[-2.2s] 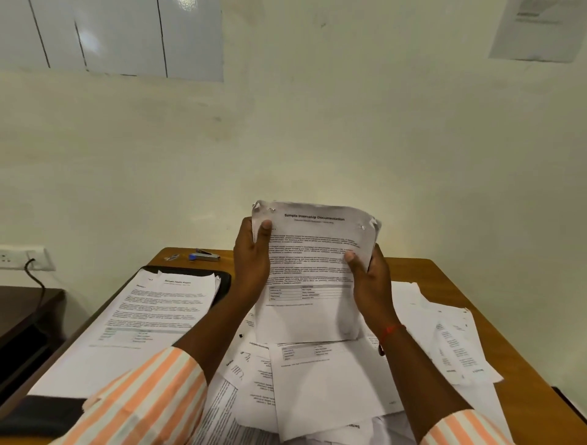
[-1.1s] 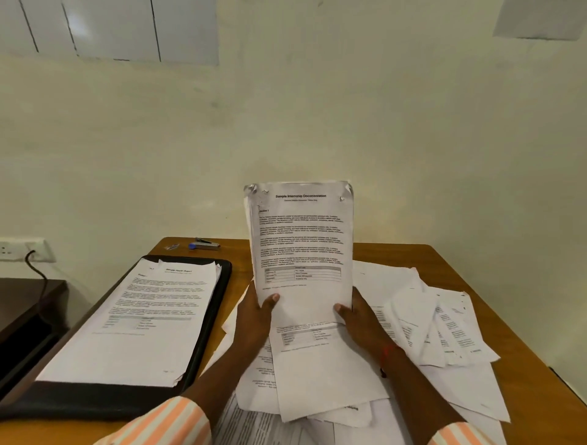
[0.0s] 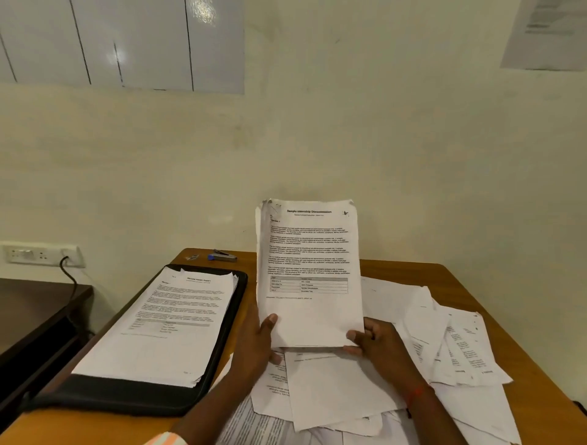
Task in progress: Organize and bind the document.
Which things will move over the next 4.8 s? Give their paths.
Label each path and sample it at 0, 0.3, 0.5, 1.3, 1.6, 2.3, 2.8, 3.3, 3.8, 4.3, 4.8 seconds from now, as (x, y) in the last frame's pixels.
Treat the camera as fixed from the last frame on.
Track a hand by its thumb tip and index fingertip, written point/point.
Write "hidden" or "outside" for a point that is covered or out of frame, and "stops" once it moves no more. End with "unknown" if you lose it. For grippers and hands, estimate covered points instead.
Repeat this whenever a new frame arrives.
printed document stack: (309, 273) (303, 287) (311, 281) (323, 293) (323, 292) (313, 309) (295, 335) (263, 337) (235, 340) (238, 340) (244, 335)
left hand: (276, 314)/(264, 292) (266, 252)/(267, 249) (275, 244)/(277, 237) (288, 263)/(282, 257) (293, 280)/(280, 273) (270, 256)/(273, 260) (253, 277)/(257, 280) (225, 274)/(229, 281) (200, 285)/(202, 293) (198, 286)/(199, 292) (195, 281)/(195, 283)
right hand: (350, 335)/(342, 328) (351, 344)/(341, 333) (352, 309)/(350, 297) (353, 284)/(356, 275) (350, 297)/(352, 289) (343, 301)/(341, 292) (331, 299)/(326, 295) (306, 271)/(303, 280) (226, 262)/(232, 258) (224, 255)/(227, 252) (220, 265)/(219, 259)

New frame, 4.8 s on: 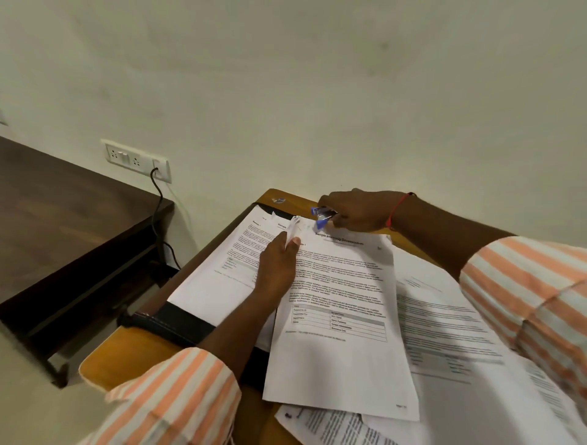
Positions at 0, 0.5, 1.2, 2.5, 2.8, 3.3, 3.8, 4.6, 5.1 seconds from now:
printed document stack: (341, 312) (341, 316) (342, 316) (329, 300) (307, 304) (307, 312) (315, 301) (278, 268) (267, 274)
left hand: (297, 234)/(293, 234) (300, 235)/(296, 236) (300, 236)/(298, 239) (285, 226)/(286, 233) (271, 229)/(267, 231) (274, 237)/(273, 242) (281, 228)/(280, 238) (229, 246)/(230, 236) (215, 257)/(218, 260)
right hand: (327, 222)/(323, 214) (313, 234)/(309, 216) (316, 238)/(311, 222) (343, 222)/(338, 218) (335, 217)/(336, 211) (327, 209)/(325, 208) (350, 226)/(353, 240) (310, 273)/(316, 266) (303, 285)/(320, 281)

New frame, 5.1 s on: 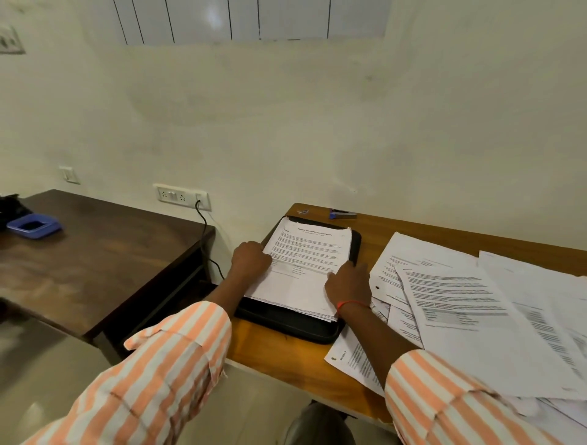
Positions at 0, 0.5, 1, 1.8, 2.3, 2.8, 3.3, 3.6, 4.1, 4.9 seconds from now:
printed sheet with table: (472, 323) (472, 323) (457, 327) (469, 328) (465, 305) (449, 298) (438, 288) (434, 287) (453, 309) (453, 309)
bunch of printed sheets: hidden hidden hidden (555, 282) (555, 282) (538, 288) (513, 277) outside (546, 240) (465, 263)
left hand: (262, 257)/(263, 261) (265, 256)/(263, 257) (396, 270)/(387, 263) (404, 265)/(394, 256) (426, 277)/(402, 263) (425, 282)/(400, 257) (401, 276)/(388, 259) (398, 278)/(393, 265) (430, 262)/(430, 263) (397, 260)/(395, 253)
right hand: (332, 271)/(344, 267) (334, 266)/(343, 268) (451, 282)/(465, 278) (495, 297)/(504, 293) (507, 280)/(501, 285) (485, 292)/(481, 287) (556, 284)/(562, 277) outside (546, 280)/(564, 267) (503, 278)/(501, 283)

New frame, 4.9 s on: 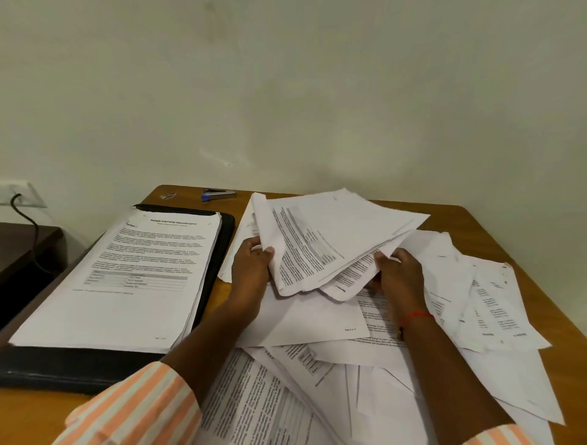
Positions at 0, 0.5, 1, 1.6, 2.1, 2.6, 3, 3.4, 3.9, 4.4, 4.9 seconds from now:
bunch of printed sheets: (338, 240) (337, 243) (321, 230) (330, 248) (340, 246) (340, 244) (341, 249) (335, 248) (339, 250) (310, 247) (293, 255)
fanned printed sheets: (497, 307) (497, 307) (497, 307) (497, 307) (497, 307) (497, 307) (497, 307) (461, 280) (448, 241) (492, 176) (409, 198)
single printed sheet: hidden hidden hidden hidden hidden hidden hidden hidden hidden (459, 199) (377, 213)
left hand: (269, 248)/(267, 238) (276, 251)/(279, 245) (250, 248)/(255, 237) (259, 248)/(272, 240) (292, 264)/(294, 255) (286, 259)/(290, 239) (291, 250)/(290, 235) (340, 312)/(339, 282) (339, 309)/(336, 281) (339, 310)/(338, 285) (337, 310)/(334, 281)
right hand: (375, 251)/(374, 257) (369, 257)/(370, 244) (380, 255)/(371, 258) (365, 270)/(374, 268) (364, 264)/(369, 255) (373, 254)/(372, 257) (400, 252)/(409, 271) (434, 274)/(481, 281) (463, 269)/(468, 266) (488, 239)/(520, 231) (410, 240)/(426, 225)

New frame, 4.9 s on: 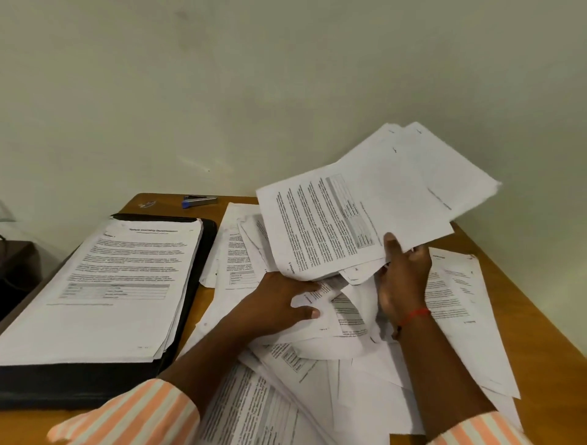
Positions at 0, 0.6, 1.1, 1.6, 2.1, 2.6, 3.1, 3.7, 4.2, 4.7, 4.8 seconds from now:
bunch of printed sheets: (275, 257) (292, 271) (309, 286) (303, 304) (294, 325) (299, 325) (251, 309) (245, 333) (247, 232) (263, 295) (263, 295)
fanned printed sheets: (381, 197) (347, 199) (317, 238) (320, 253) (302, 279) (315, 283) (312, 287) (306, 292) (308, 303) stops
single printed sheet: (353, 213) (310, 203) (277, 213) (288, 235) (289, 241) (306, 238) (382, 204) (371, 201) (362, 240) (367, 244) (369, 244)
left hand: (319, 309)/(316, 281) (284, 253)/(265, 230) (255, 240)/(248, 225) (278, 258)/(259, 238) (250, 255)/(241, 240) (260, 255)/(256, 243) (254, 255)/(241, 239) (244, 255)/(238, 232) (261, 254)/(238, 233) (299, 282)/(265, 253) (298, 284)/(265, 251)
right hand: (385, 237)/(399, 222) (337, 250)/(345, 233) (365, 253)/(376, 241) (337, 286)/(331, 275) (387, 240)/(368, 258) (366, 258)/(372, 263) (402, 253)/(401, 247) (402, 249)/(400, 241) (335, 262)/(346, 252) (328, 271)/(351, 269) (334, 268)/(358, 271)

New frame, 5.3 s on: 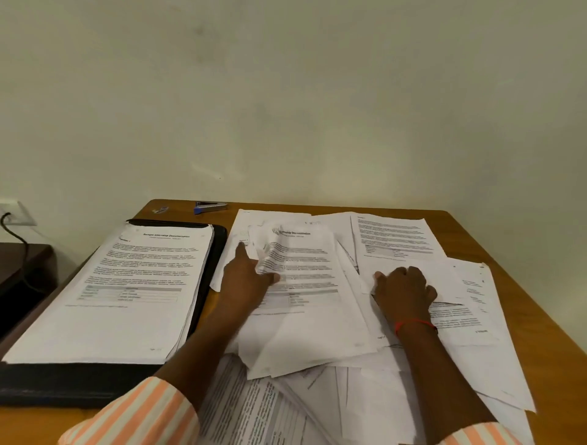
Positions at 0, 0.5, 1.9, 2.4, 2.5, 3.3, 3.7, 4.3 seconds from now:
fanned printed sheets: (303, 298) (269, 234) hidden hidden hidden (305, 281) (310, 286) (309, 282)
single printed sheet: hidden (320, 311) (321, 286) (351, 261) (347, 261) (324, 189) (254, 210) (301, 197)
left hand: (278, 274)/(250, 244) (238, 242)/(233, 228) unknown
right hand: (381, 271)/(398, 277) (335, 283)/(358, 275) (368, 265)/(366, 268) (404, 253)/(401, 253) (401, 253)/(399, 253) (353, 258)/(349, 253) (345, 264)/(348, 249) (349, 250)/(347, 260)

